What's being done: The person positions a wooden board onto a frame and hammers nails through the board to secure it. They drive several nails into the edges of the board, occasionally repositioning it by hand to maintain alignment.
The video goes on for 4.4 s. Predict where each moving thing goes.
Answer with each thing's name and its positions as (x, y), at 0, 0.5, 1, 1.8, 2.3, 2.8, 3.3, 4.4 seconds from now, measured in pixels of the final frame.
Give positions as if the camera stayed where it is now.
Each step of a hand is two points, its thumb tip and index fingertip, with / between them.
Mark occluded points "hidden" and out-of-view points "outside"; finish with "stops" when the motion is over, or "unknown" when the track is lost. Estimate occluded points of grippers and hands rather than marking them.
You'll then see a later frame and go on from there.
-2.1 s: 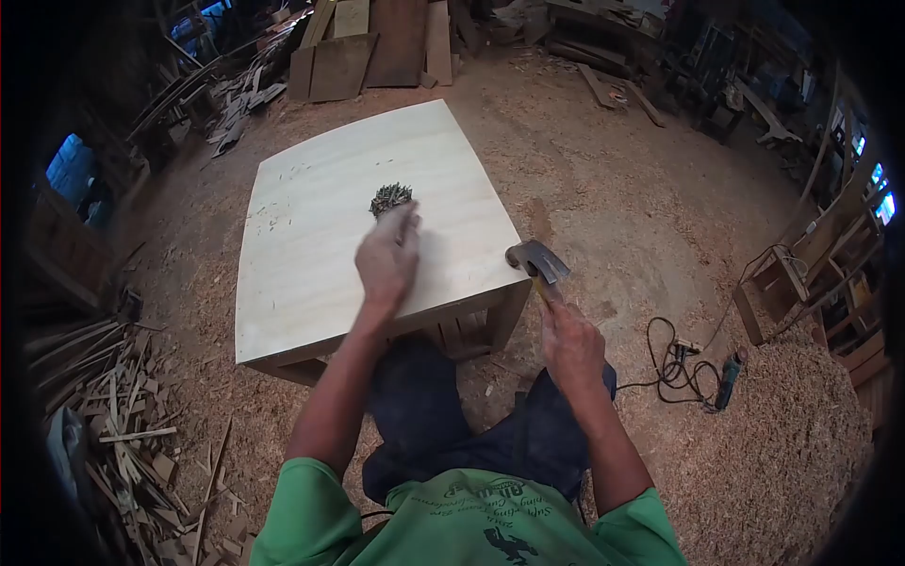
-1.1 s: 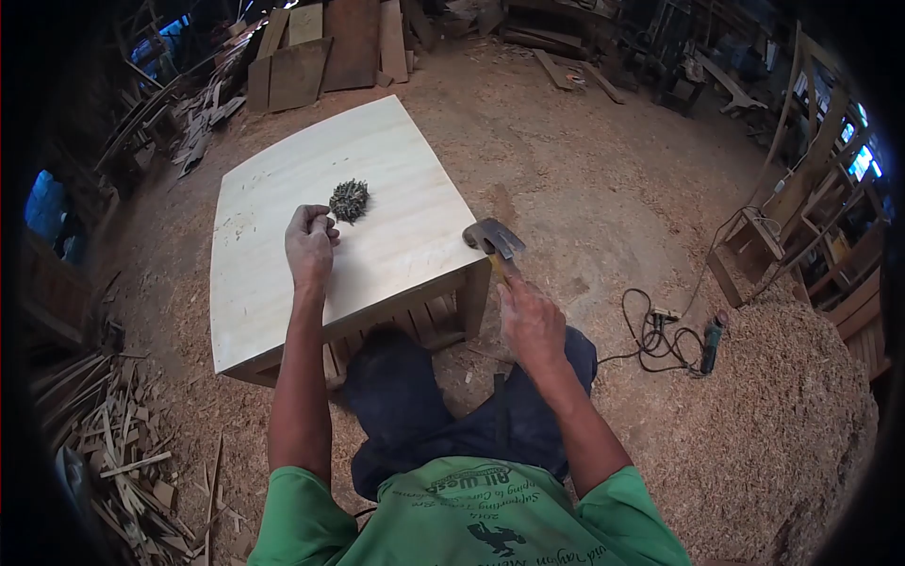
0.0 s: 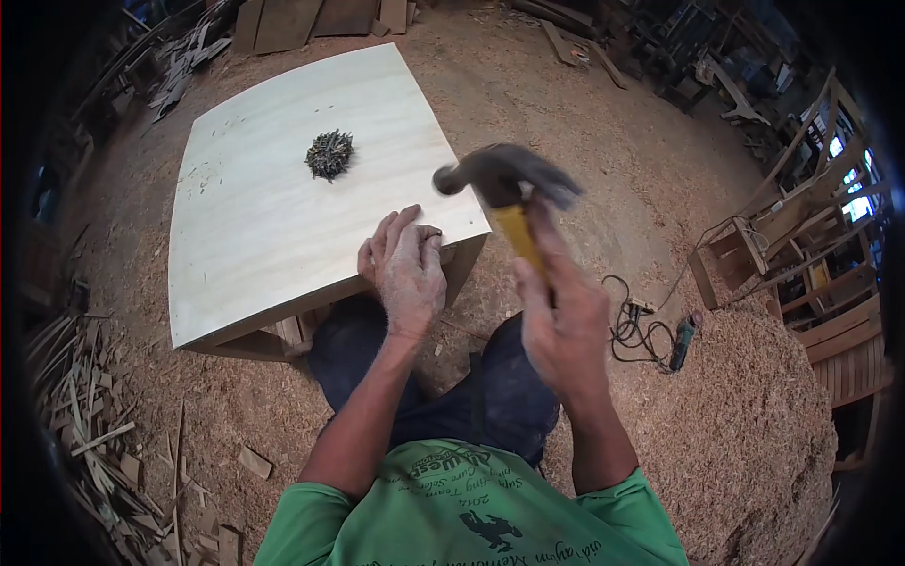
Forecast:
claw hammer with yellow handle: (512, 209) (514, 217) (492, 234) (475, 239) (564, 217) (466, 238) (462, 245) (732, 229)
small metal nail: hidden hidden hidden (294, 165) (288, 173) (297, 235) (369, 259) (323, 281)
left hand: (433, 244)/(431, 233) (311, 181)/(303, 159) (314, 167)/(311, 162) (294, 164)/(290, 164) (285, 175)/(280, 165) (291, 228)/(299, 219) (364, 262)/(366, 256) (297, 156)/(295, 155)
right hand: (527, 271)/(536, 207) (523, 280)/(544, 214) (503, 282)/(516, 221) (488, 291)/(488, 240) (535, 277)/(561, 224) (495, 291)/(488, 246) (485, 300)/(478, 249) (550, 311)/(643, 213)

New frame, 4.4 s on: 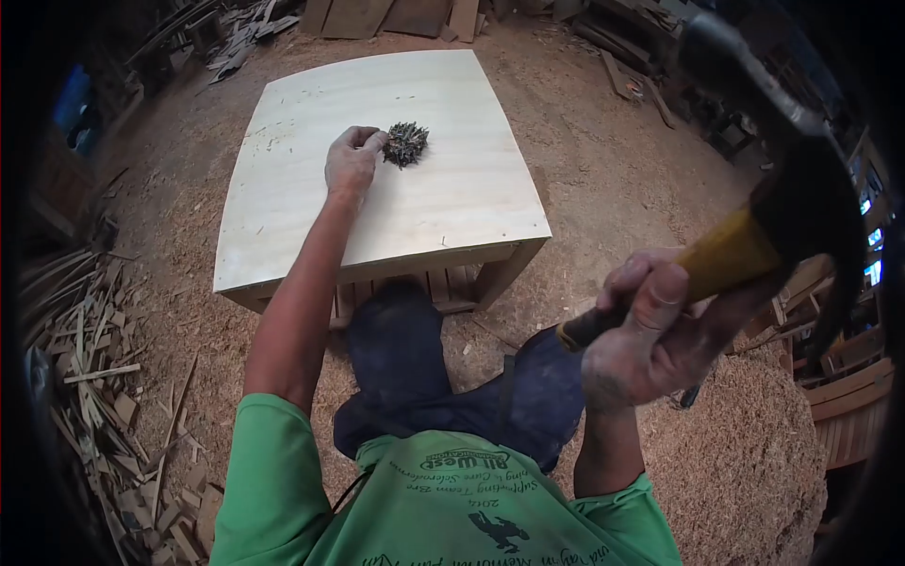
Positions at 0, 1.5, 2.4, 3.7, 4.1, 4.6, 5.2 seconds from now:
claw hammer with yellow handle: (764, 226) (479, 235) (673, 190) (400, 265) (448, 222) (438, 255) (371, 251)
small metal nail: hidden hidden hidden hidden hidden (251, 196) (315, 257)
left hand: (380, 134)/(375, 133) (356, 250)/(357, 241) (353, 197)/(352, 166) (243, 186)/(252, 182) (277, 172)/(279, 173) (247, 177)/(248, 166) (314, 268)/(316, 262)
right hand: (641, 274)/(708, 213) (499, 291)/(492, 237) (539, 282)/(625, 193) (418, 318)/(410, 266) (443, 302)/(476, 229) (436, 313)/(443, 253) (387, 314)/(384, 257)

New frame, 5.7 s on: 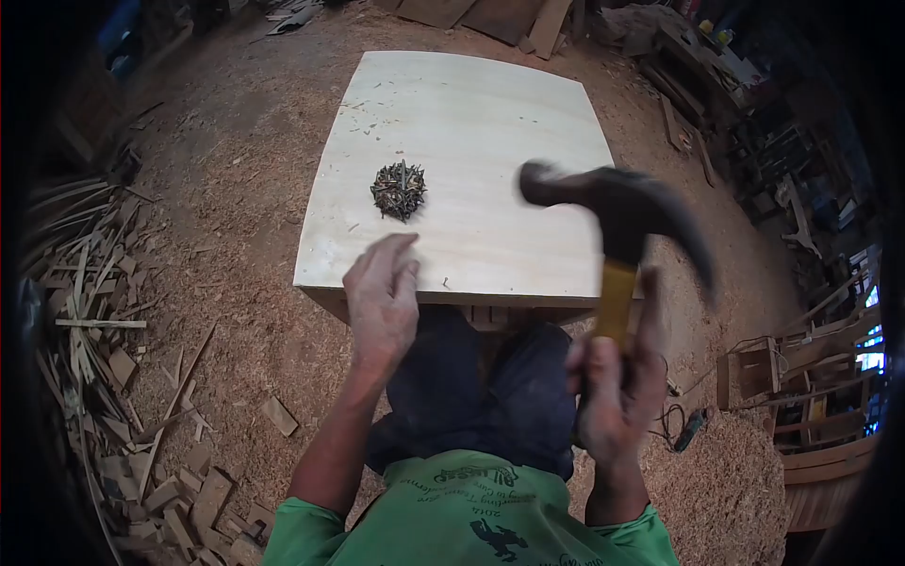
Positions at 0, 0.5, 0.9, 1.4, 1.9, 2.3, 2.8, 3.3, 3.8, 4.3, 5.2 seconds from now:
claw hammer with yellow handle: (619, 255) (588, 258) (487, 299) (508, 298) (485, 304) (483, 304) (495, 290) (445, 284) (366, 280) (387, 266) (393, 281)
small metal nail: hidden hidden hidden hidden hidden (375, 169) (331, 191) (345, 273) (335, 271) (345, 277) hidden
left hand: (412, 262)/(413, 239) (380, 173)/(372, 183) (380, 174)/(372, 180) (373, 182)/(366, 181) (356, 174)/(354, 179) (366, 165)/(362, 169) (323, 184)/(325, 177) (336, 277)/(339, 272) (340, 285)/(339, 276) (333, 294)/(293, 234) (326, 296)/(297, 236)
right hand: (591, 340)/(640, 267) (574, 334)/(619, 269) (502, 357)/(511, 302) (514, 356)/(519, 309) (496, 363)/(504, 315) (492, 364)/(504, 317) (510, 357)/(525, 299) (463, 350)/(471, 288) (415, 337)/(396, 273) (411, 341)/(408, 277) (428, 343)/(417, 291)

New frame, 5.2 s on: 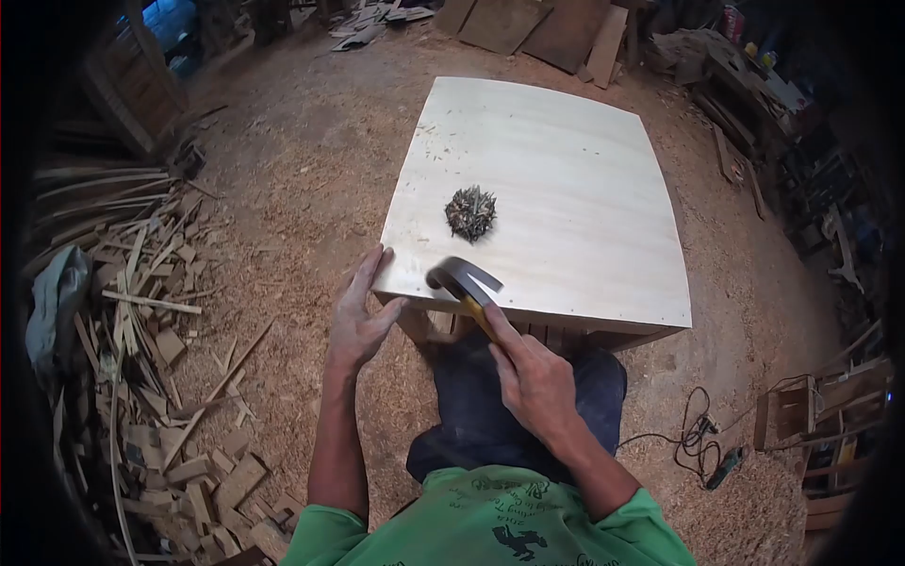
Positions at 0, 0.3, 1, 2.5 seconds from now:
claw hammer with yellow handle: (468, 293) (544, 317) (590, 310) (633, 265)
left hand: (399, 302)/(377, 244) (425, 244)/(427, 215) (409, 240)/(413, 227) (451, 309)/(423, 260)
right hand: (494, 353)/(490, 303) (546, 372)/(563, 330) (584, 365)/(614, 316) (597, 340)/(644, 283)

